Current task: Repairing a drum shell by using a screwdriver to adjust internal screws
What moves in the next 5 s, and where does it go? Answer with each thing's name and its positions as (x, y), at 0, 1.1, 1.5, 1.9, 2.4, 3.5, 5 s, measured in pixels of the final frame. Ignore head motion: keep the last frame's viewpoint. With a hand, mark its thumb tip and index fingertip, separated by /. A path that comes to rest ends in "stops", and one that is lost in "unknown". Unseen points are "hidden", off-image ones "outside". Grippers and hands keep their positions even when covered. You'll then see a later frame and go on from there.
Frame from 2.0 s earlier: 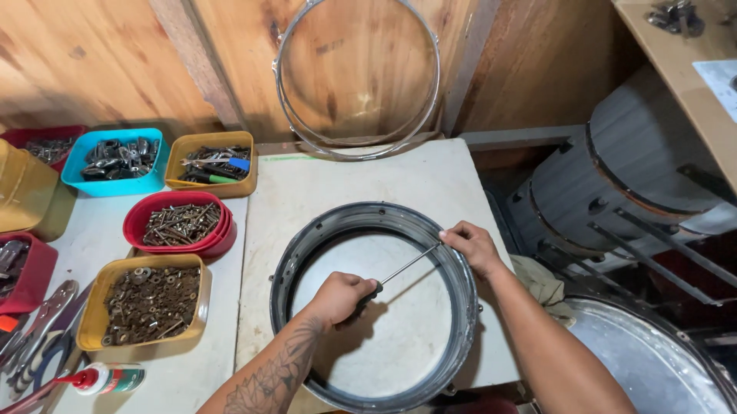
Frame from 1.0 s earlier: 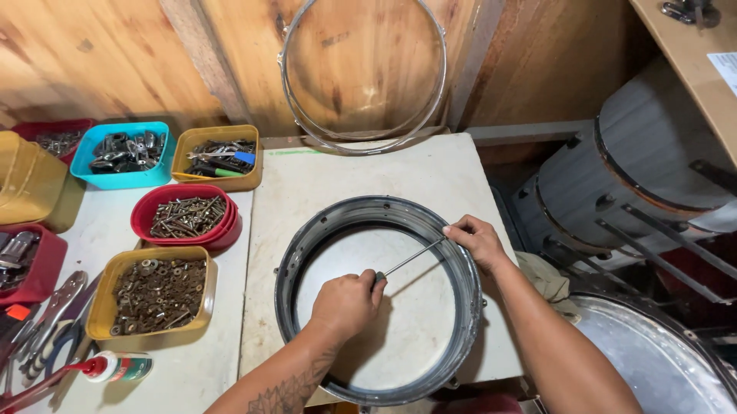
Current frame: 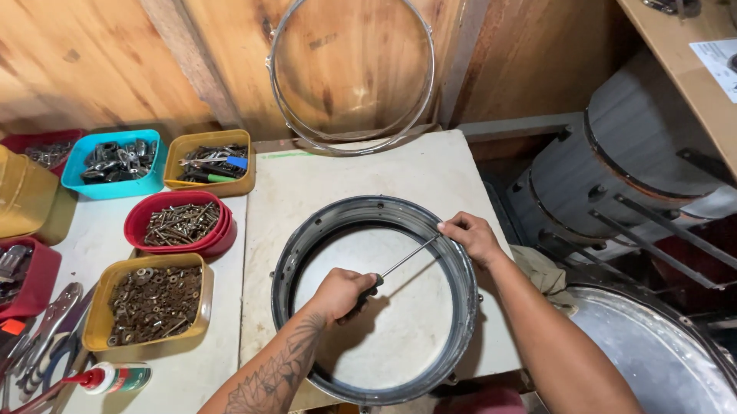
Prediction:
round metal drum shell: (374, 299) (375, 299) (375, 300) (375, 302) (378, 299) (403, 320) (389, 286)
screwdriver with black and yellow handle: (385, 274) (385, 275) (373, 281) (351, 262) (363, 288) (246, 357) (388, 256)
left hand: (376, 280)/(376, 294) (376, 281)/(371, 286) (373, 301)/(357, 298) (345, 288)/(337, 282) (352, 312)/(343, 301) (267, 382)/(251, 374) (383, 277)/(375, 275)
right hand: (438, 226)/(443, 227) (441, 224)/(445, 225) (494, 238)/(476, 242) (459, 344)/(477, 317) (460, 289)/(461, 261) (533, 348)/(537, 311) (460, 251)/(458, 219)

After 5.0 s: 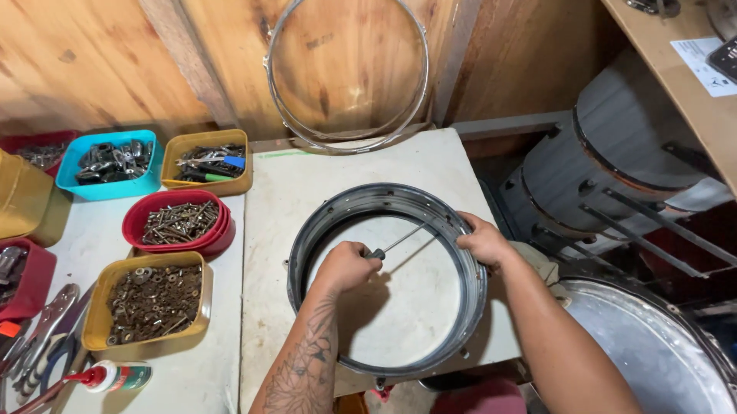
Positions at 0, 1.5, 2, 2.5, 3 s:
left hand: (381, 270)/(373, 268) (382, 264)/(388, 281) (390, 263)/(390, 279) (391, 264)/(391, 280) (372, 267)/(365, 283)
right hand: (456, 244)/(453, 214) (456, 241)/(455, 209) (458, 241)/(451, 210) (459, 242)/(451, 208) (483, 262)/(514, 239)

